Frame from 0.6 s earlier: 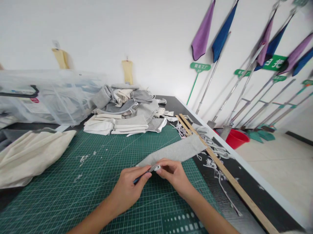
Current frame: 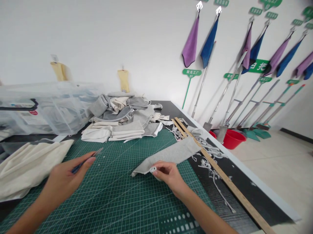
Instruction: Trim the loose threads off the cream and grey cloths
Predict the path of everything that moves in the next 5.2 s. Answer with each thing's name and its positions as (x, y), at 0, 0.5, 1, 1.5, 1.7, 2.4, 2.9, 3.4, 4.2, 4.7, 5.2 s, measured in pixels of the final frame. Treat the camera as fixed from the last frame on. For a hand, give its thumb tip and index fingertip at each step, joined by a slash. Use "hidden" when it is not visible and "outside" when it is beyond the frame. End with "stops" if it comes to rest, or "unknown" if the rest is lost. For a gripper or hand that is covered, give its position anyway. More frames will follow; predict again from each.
blue-handled thread snips: (88, 159) (115, 166) (141, 173) (141, 177) (142, 177) (142, 176) (141, 173) (80, 158) (137, 175) (136, 182) (137, 183)
long light grey cloth piece: (170, 155) (169, 155) (169, 153) (166, 153) (166, 153) (165, 153) (165, 154) (167, 156) (167, 155) (163, 155) (163, 156)
right hand: (153, 172)/(151, 171) (152, 172)/(151, 171) (152, 172)/(151, 171) (150, 174)/(149, 172) (150, 174)/(149, 172) (150, 175)/(149, 173) (150, 174)/(150, 172) (151, 173)/(150, 172) (146, 181)/(148, 179) stops

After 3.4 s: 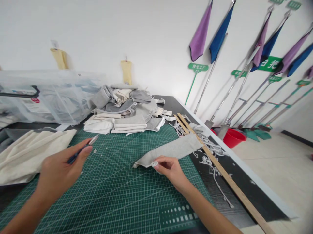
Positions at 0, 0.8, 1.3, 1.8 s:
blue-handled thread snips: (85, 148) (140, 167) (139, 173) (140, 174)
left hand: (86, 149)/(88, 142) (143, 168)/(148, 162) (140, 176)/(147, 167) (142, 178)/(149, 167)
right hand: (154, 166)/(153, 165) (149, 173)/(151, 172) stops

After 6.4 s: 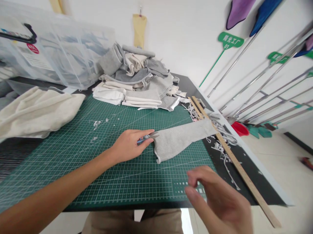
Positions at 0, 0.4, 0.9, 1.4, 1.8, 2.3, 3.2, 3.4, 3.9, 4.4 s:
blue-handled thread snips: (147, 137) (148, 137) (147, 136) (147, 137) (147, 137) (147, 137) (148, 138) (148, 139) (149, 146) (135, 119)
left hand: (152, 140)/(155, 131) (152, 140)/(154, 131) (151, 140)/(153, 131) (151, 139)/(154, 131) (151, 140)/(154, 131) (151, 139)/(153, 131) (152, 141)/(154, 132) (154, 143)/(156, 133) (154, 151)/(157, 144) (139, 121)/(140, 115)
right hand: (190, 188)/(188, 179) (165, 162)/(163, 157) (163, 161)/(159, 160) (163, 161)/(161, 163) (167, 160)/(165, 163) (168, 161)/(164, 159) (166, 159)/(163, 161) (168, 159)/(165, 160) (171, 158)/(169, 160) (177, 145)/(175, 147)

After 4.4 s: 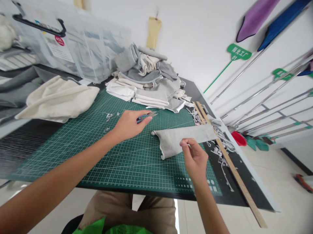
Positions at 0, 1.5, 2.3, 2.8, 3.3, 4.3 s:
blue-handled thread snips: (147, 116) (128, 99) (132, 102) (132, 102) (132, 102) (156, 145)
left hand: (151, 118)/(151, 113) (132, 99)/(133, 95) (136, 103)/(137, 97) (136, 102)/(137, 98) (137, 103)/(137, 98) (161, 150)/(165, 144)
right hand: (183, 143)/(181, 145) (164, 135)/(161, 135) (163, 154)/(163, 156) (164, 154)/(162, 160) (166, 152)/(165, 156) (174, 153)/(172, 158)

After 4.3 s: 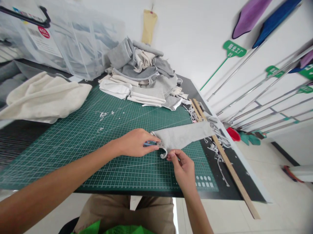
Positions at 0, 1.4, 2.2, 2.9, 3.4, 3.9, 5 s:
blue-handled thread snips: (154, 144) (165, 154) (151, 134) (103, 89) (96, 85) (103, 89) (109, 94)
left hand: (158, 148)/(162, 143) (164, 157)/(168, 148) (157, 138)/(160, 132) (107, 85)/(111, 82) (99, 81)/(102, 77) (108, 86)/(110, 81) (115, 91)/(118, 86)
right hand: (172, 151)/(170, 157) (175, 152)/(173, 156) (177, 152)/(174, 155) (129, 116)/(128, 119) (111, 108)/(108, 111) (153, 124)/(149, 123) (161, 147)/(160, 148)

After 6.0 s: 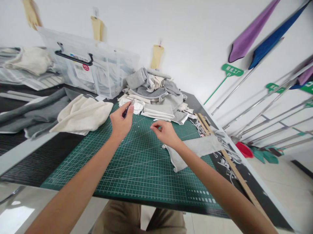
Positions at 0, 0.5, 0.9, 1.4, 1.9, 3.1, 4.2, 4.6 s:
blue-handled thread snips: (128, 109) (125, 107) (125, 108) (148, 123) (155, 132) (164, 144) (171, 146) (172, 146)
long light grey cloth piece: (194, 148) (194, 148) (194, 148) (194, 148) (199, 148) (206, 146) stops
left hand: (133, 107)/(132, 102) (129, 104)/(130, 101) (130, 105)/(130, 101) (153, 123)/(154, 121) (159, 133)/(161, 131) (166, 147)/(170, 141) (167, 150)/(174, 141) (167, 149)/(174, 141)
right hand: (152, 127)/(150, 129) (133, 126)/(129, 129) (137, 122)/(129, 122) (186, 142)/(183, 140) (166, 150)/(164, 144) (178, 147)/(175, 143) (179, 146)/(174, 145) (178, 146)/(174, 146)

